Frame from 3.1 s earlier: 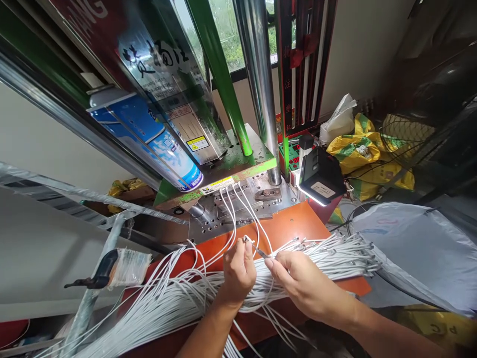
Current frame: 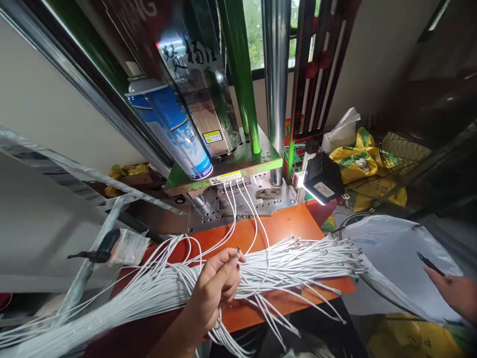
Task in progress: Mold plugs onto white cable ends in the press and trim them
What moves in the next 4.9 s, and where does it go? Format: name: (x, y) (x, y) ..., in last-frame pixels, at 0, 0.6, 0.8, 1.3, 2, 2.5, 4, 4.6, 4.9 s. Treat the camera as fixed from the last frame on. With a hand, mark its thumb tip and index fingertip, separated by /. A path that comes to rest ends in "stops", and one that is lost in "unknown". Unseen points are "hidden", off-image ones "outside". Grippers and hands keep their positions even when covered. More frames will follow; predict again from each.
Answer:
blue-handled cutters: (431, 265) (288, 258) (281, 252) (285, 261) (288, 267) (286, 283) (286, 272) (294, 266) (288, 258)
small bunch of white cables with plugs: (236, 261) (269, 277) (268, 280) (270, 277) (260, 280) (264, 285) (266, 274) (269, 277) (272, 277)
left hand: (240, 252)/(244, 260) (272, 270)/(268, 287) (265, 274)/(266, 296) (275, 279)/(278, 290) (262, 278)/(265, 294) (268, 282)/(266, 301) (267, 275)/(270, 280) (269, 272)/(273, 284) (270, 279)/(271, 283)
right hand: (427, 257)/(468, 297) (276, 271)/(285, 284) (273, 272)/(285, 283) (273, 274)/(288, 285) (291, 271)/(306, 290) (288, 286)/(310, 292) (286, 277)/(303, 290) (286, 274)/(298, 287) (275, 265)/(280, 275)

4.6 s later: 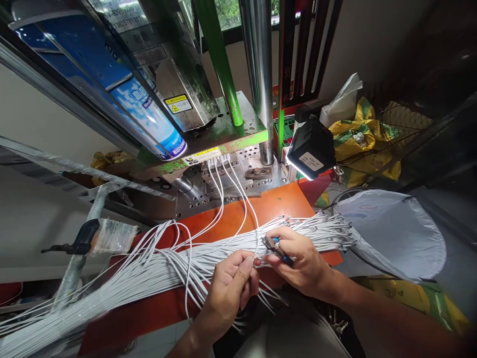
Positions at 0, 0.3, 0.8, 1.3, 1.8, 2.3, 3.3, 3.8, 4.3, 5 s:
blue-handled cutters: (277, 250) (271, 242) (268, 246) (266, 258) (274, 248) (272, 243) (271, 246) (270, 243) (276, 196) (286, 202)
small bunch of white cables with plugs: (253, 262) (255, 262) (246, 256) (243, 261) (245, 257) (246, 256) (248, 253) (250, 250) (244, 252) (258, 281)
left hand: (252, 257)/(258, 268) (253, 264)/(256, 267) (247, 252)/(248, 262) (247, 242)/(248, 256) (246, 248)/(248, 247) (247, 257)/(251, 255) (251, 250)/(252, 252) (251, 252)/(253, 255) (251, 249)/(251, 252) (273, 294)/(284, 288)
right hand: (269, 258)/(282, 270) (257, 251)/(263, 260) (265, 253)/(279, 266) (264, 266)/(282, 273) (272, 254)/(284, 264) (269, 250)/(281, 258) (270, 251)/(282, 262) (270, 249)/(286, 261) (273, 200)/(282, 200) (261, 235)/(254, 266)

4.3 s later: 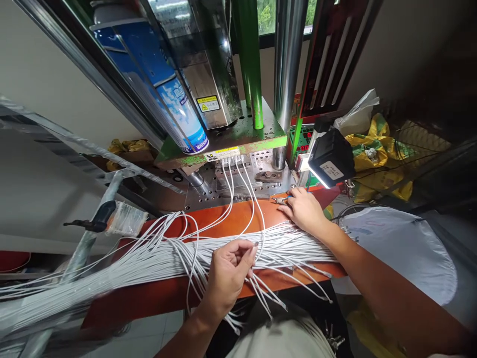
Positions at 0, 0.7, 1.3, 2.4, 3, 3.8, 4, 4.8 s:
blue-handled cutters: (283, 201) (293, 207) stops
small bunch of white cables with plugs: (250, 251) (263, 279) (207, 280) (199, 236) hidden hidden hidden hidden
left hand: (257, 248)/(256, 252) (277, 293)/(289, 289) (198, 244)/(207, 242) (205, 226)/(207, 228) (228, 250)/(234, 254) (230, 273)/(231, 279) (278, 310)/(287, 294) (296, 296)/(303, 308)
right hand: (280, 204)/(289, 205) (268, 236)/(259, 266) (210, 282)/(212, 295) (275, 321)/(276, 344) (246, 283)/(244, 307) (294, 307)/(301, 340) (308, 310)/(302, 329) (305, 290)/(302, 304)

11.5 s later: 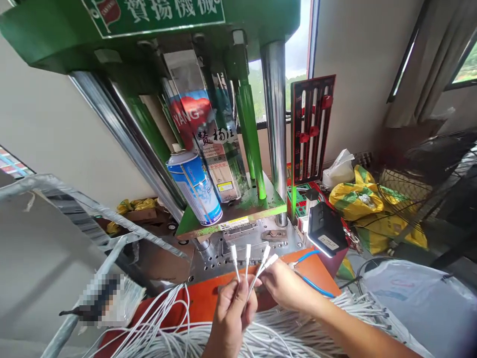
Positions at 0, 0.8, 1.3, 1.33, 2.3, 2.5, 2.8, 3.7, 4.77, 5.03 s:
bunch of four white cables with plugs: (249, 278) (255, 290) (255, 292) (255, 292) (250, 293) (252, 289) (251, 287) (244, 281) (172, 274) (193, 293)
left hand: (246, 280)/(256, 287) (252, 285)/(265, 306) (256, 283)/(270, 299) (257, 283)/(270, 299) (255, 285)/(263, 304) (258, 285)/(265, 303) (261, 281)/(262, 308) (255, 277)/(254, 284) (163, 240)/(164, 240) (192, 284)/(189, 275)

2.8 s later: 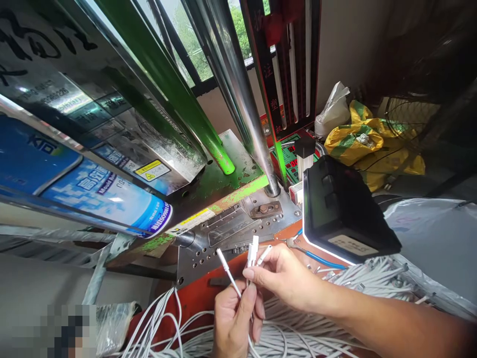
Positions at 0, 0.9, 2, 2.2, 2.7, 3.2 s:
bunch of four white cables with plugs: (247, 278) (238, 274) (144, 293) (180, 302) (193, 297) (193, 297)
left hand: (252, 284)/(260, 310) (243, 281)/(245, 284) (89, 276)/(101, 269) (158, 315)/(156, 299) outside outside
right hand: (243, 276)/(252, 282) (243, 271)/(260, 282) (285, 282)/(290, 282) (356, 292)/(355, 294) (461, 331)/(443, 308) (309, 253)/(309, 244)

